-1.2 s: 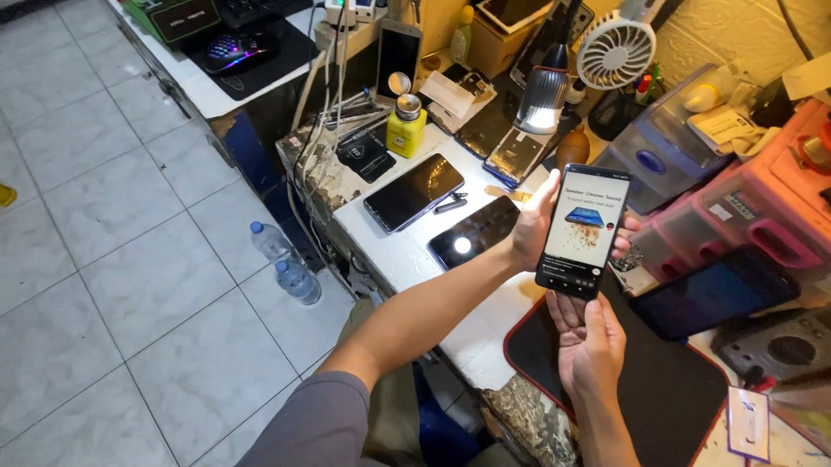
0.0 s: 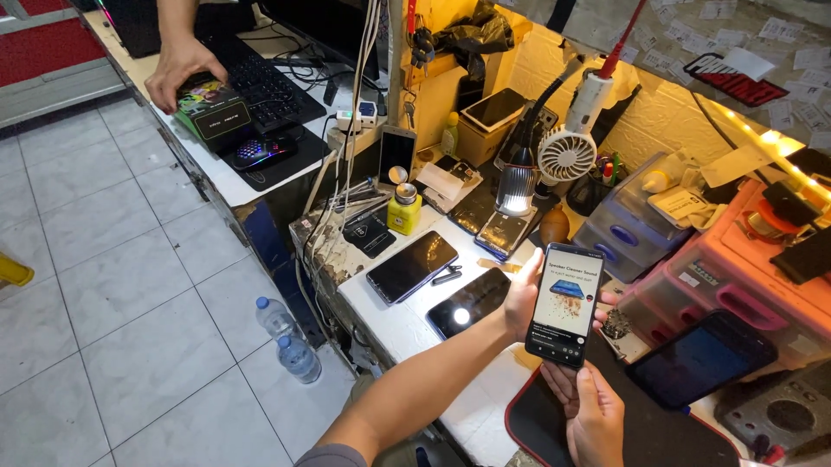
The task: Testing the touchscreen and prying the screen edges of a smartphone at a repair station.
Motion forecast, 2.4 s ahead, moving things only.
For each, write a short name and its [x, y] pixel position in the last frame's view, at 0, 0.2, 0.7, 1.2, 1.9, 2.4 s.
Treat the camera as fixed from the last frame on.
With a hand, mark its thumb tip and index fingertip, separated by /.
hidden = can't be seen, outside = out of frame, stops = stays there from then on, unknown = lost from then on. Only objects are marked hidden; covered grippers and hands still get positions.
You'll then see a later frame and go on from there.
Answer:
black smartphone with lit screen: [565, 305] [563, 304] [566, 305] [571, 307] [576, 319] [576, 318]
left hand: [545, 245]/[613, 291] [544, 246]/[607, 279] [542, 248]/[608, 279] [550, 254]/[610, 283] [560, 263]/[620, 298] [564, 266]/[619, 294]
right hand: [585, 370]/[566, 350] [583, 368]/[562, 349] [582, 370]/[563, 353] [585, 369]/[563, 360] [592, 364]/[567, 372] [596, 363]/[566, 375]

